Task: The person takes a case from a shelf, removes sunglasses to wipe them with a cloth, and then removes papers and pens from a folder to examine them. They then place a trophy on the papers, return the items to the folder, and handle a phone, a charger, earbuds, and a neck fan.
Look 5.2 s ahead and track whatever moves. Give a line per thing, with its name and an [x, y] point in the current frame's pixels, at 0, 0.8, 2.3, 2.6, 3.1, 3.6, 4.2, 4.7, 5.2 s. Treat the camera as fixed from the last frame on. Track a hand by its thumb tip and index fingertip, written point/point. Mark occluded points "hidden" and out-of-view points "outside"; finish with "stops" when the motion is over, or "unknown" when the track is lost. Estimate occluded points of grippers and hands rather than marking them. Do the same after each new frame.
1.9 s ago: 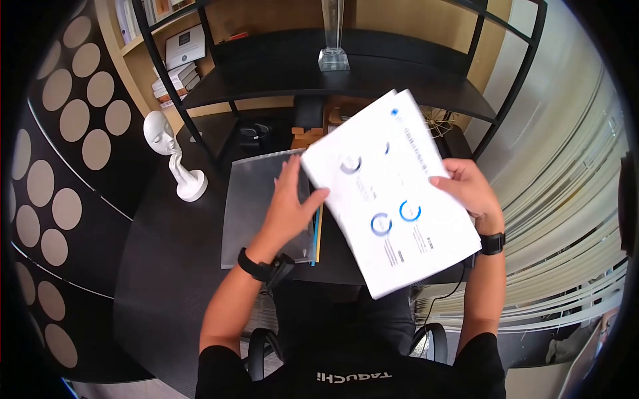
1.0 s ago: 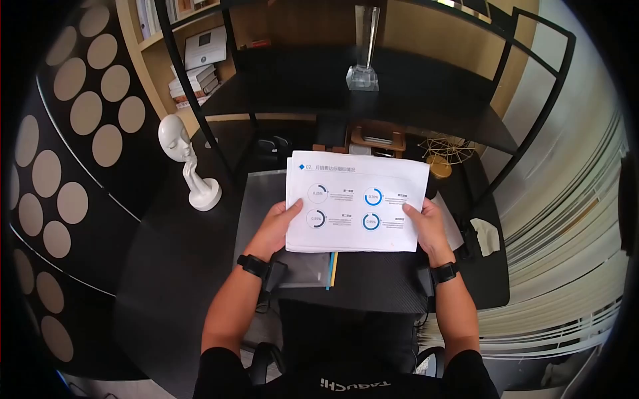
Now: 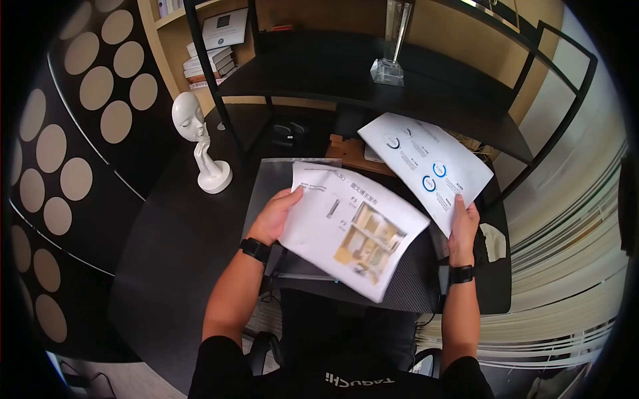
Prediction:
paper sheet with room photos: [351, 227] [373, 211] [378, 195] [373, 208] [376, 214] [424, 231] hidden hidden hidden
paper sheet with blue icons: hidden hidden [300, 161] [279, 160] [258, 148] [360, 195] [373, 214] [370, 208] [375, 206]
left hand: [300, 188]/[313, 189] [313, 191]/[324, 196] [277, 168]/[297, 166] [234, 163]/[251, 150] [210, 172]/[223, 148] [300, 170]/[311, 171] [317, 183]/[326, 189] [315, 181]/[323, 177] [308, 180]/[312, 177]
right hand: [459, 196]/[455, 191] [427, 211]/[421, 203] [437, 201]/[432, 193] [428, 207]/[426, 197] [424, 212]/[422, 202] [428, 209]/[427, 191] [430, 203]/[421, 201] stops

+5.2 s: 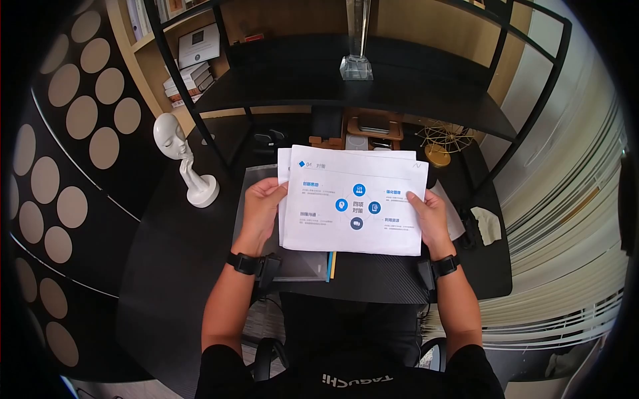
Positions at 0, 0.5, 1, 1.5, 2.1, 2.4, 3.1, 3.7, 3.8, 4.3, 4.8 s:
paper sheet with donut charts: hidden [371, 161] [332, 154] [311, 161] [287, 170] [276, 174] [257, 156] [341, 195] [339, 192] [347, 201] [349, 195]
paper sheet with blue icons: [356, 202] [354, 207] [353, 208] [353, 206] [358, 198] [361, 196] [373, 192] [424, 175] [423, 175] hidden hidden
left hand: [287, 184]/[292, 181] [283, 183]/[293, 179] [270, 173]/[290, 173] [299, 199]/[303, 192] [295, 191]/[301, 187] [282, 182]/[289, 181] [193, 169]/[206, 161] [283, 182]/[291, 185] [282, 181]/[289, 184] [291, 187]/[297, 186] [294, 187]/[299, 183]

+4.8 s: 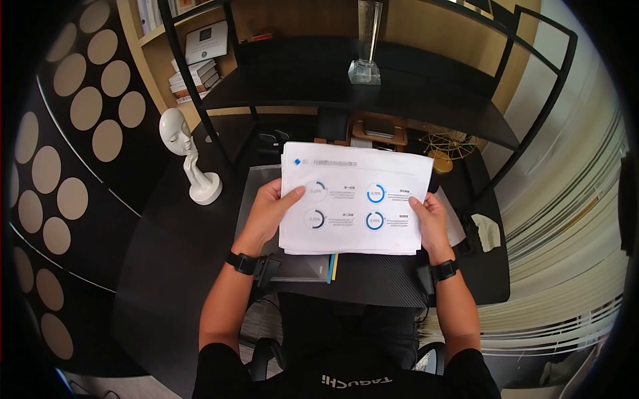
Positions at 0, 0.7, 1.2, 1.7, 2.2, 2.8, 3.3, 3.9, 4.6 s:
paper sheet with donut charts: [354, 198] [363, 194] [376, 179] [364, 201] [353, 160] hidden hidden hidden hidden
paper sheet with room photos: hidden [281, 210] [239, 174] [182, 176] [348, 217] [352, 203] [357, 203] [356, 214] [353, 195]
paper sheet with blue icons: hidden [291, 164] [303, 175] [299, 217] hidden hidden hidden hidden hidden
left hand: [301, 188]/[306, 184] [297, 187]/[303, 182] [184, 167]/[187, 154] [195, 174]/[218, 156] [304, 198]/[307, 191] [302, 196]/[304, 178] [313, 202]/[314, 192] [315, 206]/[314, 192] [306, 197]/[312, 194]
right hand: [413, 199]/[410, 195] [416, 197]/[414, 189] [423, 196]/[421, 187] [410, 204]/[408, 195] [410, 204]/[405, 195] [405, 205]/[399, 199] [415, 213]/[414, 202] [412, 219]/[410, 206] [414, 200]/[415, 197]

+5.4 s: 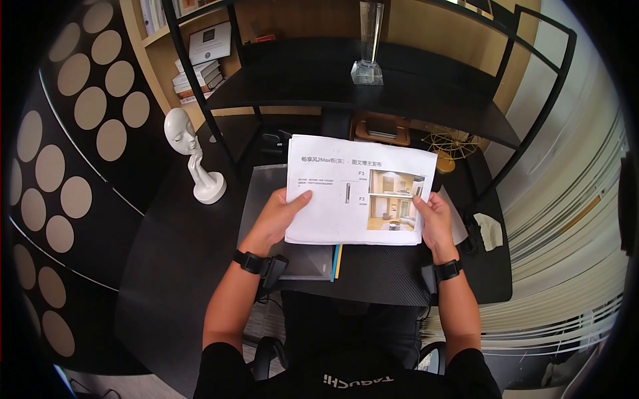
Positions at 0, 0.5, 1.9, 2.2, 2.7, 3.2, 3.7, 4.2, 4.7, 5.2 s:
paper sheet with donut charts: hidden hidden [265, 158] [346, 181] [359, 192] [364, 195] [372, 194] [372, 196] [393, 245] hidden
paper sheet with room photos: [359, 192] [366, 187] [383, 184] [422, 210] [428, 176] hidden hidden hidden hidden hidden
paper sheet with blue icons: hidden hidden hidden hidden hidden [288, 179] [230, 160] [222, 135] [351, 189] [356, 201]
left hand: [310, 194]/[317, 192] [299, 185]/[310, 184] [191, 172]/[213, 155] [282, 175]/[292, 174] [299, 187]/[308, 190] [295, 182]/[306, 189] [170, 166]/[182, 157] [170, 166]/[183, 156] [291, 181]/[300, 185] [302, 186]/[311, 190]

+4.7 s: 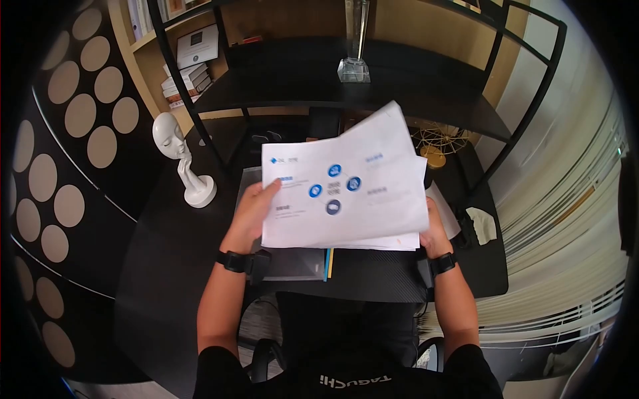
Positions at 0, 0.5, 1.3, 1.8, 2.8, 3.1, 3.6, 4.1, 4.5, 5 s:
paper sheet with donut charts: [384, 242] hidden hidden [284, 166] [315, 158] hidden hidden hidden hidden hidden
paper sheet with room photos: hidden hidden hidden [273, 183] [226, 185] [251, 177] [341, 202] [342, 200] [349, 186] [353, 216]
paper sheet with blue icons: [339, 188] [345, 199] [354, 194] [356, 189] [376, 174] [375, 181] [321, 147] hidden hidden hidden
left hand: [279, 182]/[289, 185] [290, 186]/[300, 190] [284, 185]/[288, 175] [278, 181]/[282, 176] [165, 170]/[174, 162] [180, 166]/[190, 154] [278, 182]/[284, 183] [286, 187]/[291, 183] [296, 190]/[286, 168] [301, 210]/[307, 199]
right hand: [406, 197]/[399, 193] [403, 196]/[398, 192] [405, 197]/[398, 191] [407, 197]/[400, 192] [419, 193]/[416, 187] [415, 194]/[411, 187] [398, 205]/[393, 195] [404, 199]/[394, 195] [402, 203]/[401, 192] [397, 215]/[389, 206]

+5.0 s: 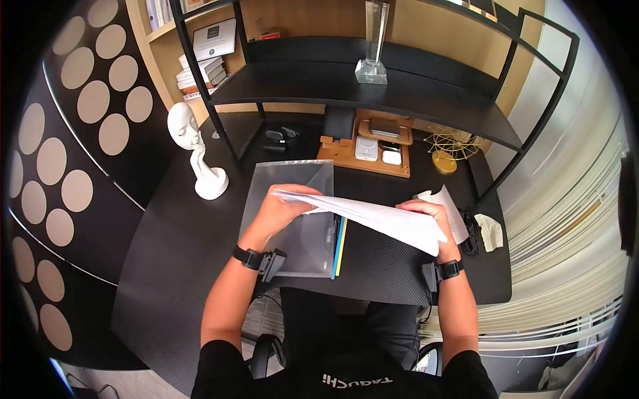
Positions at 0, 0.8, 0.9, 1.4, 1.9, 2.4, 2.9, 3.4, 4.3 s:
paper sheet with room photos: [364, 214] [359, 184] [357, 188] [363, 220] [386, 204] [407, 182] [420, 181] [391, 200] [373, 212]
translucent gray plastic folder: [292, 224] [292, 224] [292, 224] [292, 224] [292, 224] [294, 219] [297, 225] [296, 225] [302, 216]
left hand: [314, 206]/[320, 195] [329, 196]/[330, 183] [329, 198]/[331, 184] [328, 208]/[333, 196] [299, 191]/[294, 187] [345, 226]/[350, 208] [344, 245]/[349, 225] [332, 227]/[332, 199] [319, 210]/[313, 210]
right hand: [408, 217]/[401, 207] [400, 209]/[394, 197] [409, 207]/[397, 199] [395, 220]/[388, 219] [413, 207]/[407, 206] [435, 193]/[428, 190] [445, 189]/[437, 183] [419, 203]/[414, 201] [400, 214]/[395, 215]

